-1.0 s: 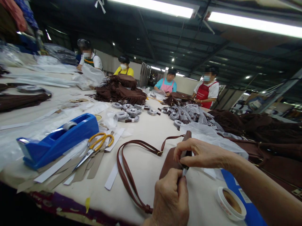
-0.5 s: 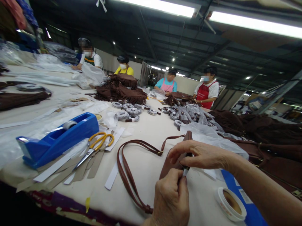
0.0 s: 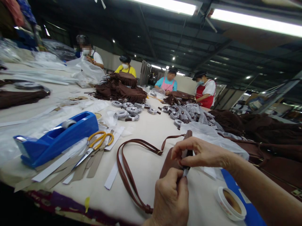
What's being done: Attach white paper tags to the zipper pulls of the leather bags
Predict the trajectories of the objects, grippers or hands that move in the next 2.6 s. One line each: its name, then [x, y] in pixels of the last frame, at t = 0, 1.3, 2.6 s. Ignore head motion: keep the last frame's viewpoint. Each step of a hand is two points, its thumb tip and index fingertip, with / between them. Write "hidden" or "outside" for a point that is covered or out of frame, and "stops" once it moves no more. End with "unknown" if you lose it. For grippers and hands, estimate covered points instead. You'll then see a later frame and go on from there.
brown leather shoulder bag: [174, 163] [188, 161] [195, 159]
small white paper tag: [185, 171] [185, 179] [186, 184]
left hand: [183, 178]/[187, 182] [191, 181]/[193, 179] [186, 183]/[193, 191]
right hand: [184, 163]/[174, 162] [197, 188]/[194, 185] [195, 176]/[187, 175]

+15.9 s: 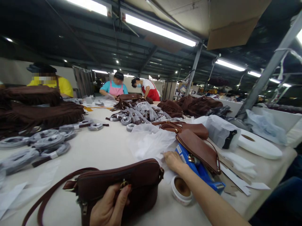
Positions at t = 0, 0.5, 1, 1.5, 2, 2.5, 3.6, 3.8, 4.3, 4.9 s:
small white paper tag: hidden [173, 171] [124, 218] [128, 219] [124, 220] [127, 216] [122, 207] [121, 204] [121, 204] [118, 206]
right hand: [163, 160]/[164, 157] [173, 179]/[179, 187] [122, 225]/outside outside outside [124, 223]/outside [124, 203]/[123, 203] [124, 204]/[122, 205] [122, 199]/[123, 200] [122, 190]/[122, 188]

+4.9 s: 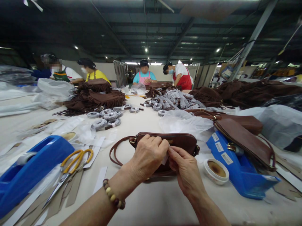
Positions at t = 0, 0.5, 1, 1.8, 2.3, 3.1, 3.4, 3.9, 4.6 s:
small white paper tag: [166, 158] [166, 153] [168, 157] [171, 159] [171, 161] [171, 162] [168, 161] [166, 159] [167, 158]
left hand: [166, 146]/[165, 150] [168, 146]/[169, 149] [171, 148]/[168, 152] [173, 151]/[170, 151] [169, 152]/[170, 151] [167, 152]/[167, 151] [167, 151]/[168, 152] [169, 151]/[168, 151] [172, 150]/[168, 151]
right hand: [169, 147]/[166, 148] [170, 148]/[169, 149] [171, 146]/[170, 150] [171, 146]/[173, 149] [170, 150]/[172, 151] [169, 154]/[168, 151] [167, 151]/[167, 150] [170, 153]/[169, 154] [266, 157]/[256, 161]

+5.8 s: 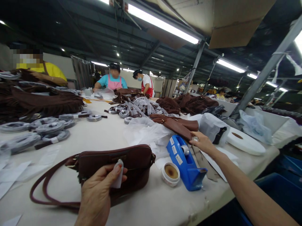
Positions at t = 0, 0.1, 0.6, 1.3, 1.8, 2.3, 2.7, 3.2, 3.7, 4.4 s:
brown leather bag with gold padlock: [116, 174] [114, 174] [113, 175] [116, 177] [113, 177] [115, 175] [110, 175] stops
small white paper tag: [118, 175] [117, 175] [118, 177] [119, 177] [116, 177] [118, 178] [116, 178] [114, 175] [112, 180] [113, 177]
piece of clear tape: hidden hidden hidden [210, 174] [202, 190] [162, 180] [116, 169] [116, 168] [114, 171] [115, 169]
left hand: [123, 165]/[120, 166] [124, 165]/[120, 166] [125, 168]/[121, 167] [125, 171]/[119, 169] [123, 167]/[119, 167] [117, 171]/[122, 171] [117, 172]/[121, 172] [118, 172]/[120, 169] [117, 174]/[109, 173] [118, 170]/[121, 165]
right hand: [189, 137]/[189, 135] [197, 142]/[196, 143] [197, 160]/[197, 165] [213, 173]/[213, 175] [205, 197]/[205, 199] [127, 213]/[127, 224] [119, 169]/[125, 177] [117, 166]/[128, 173] [117, 164]/[128, 172] [116, 162]/[128, 170]

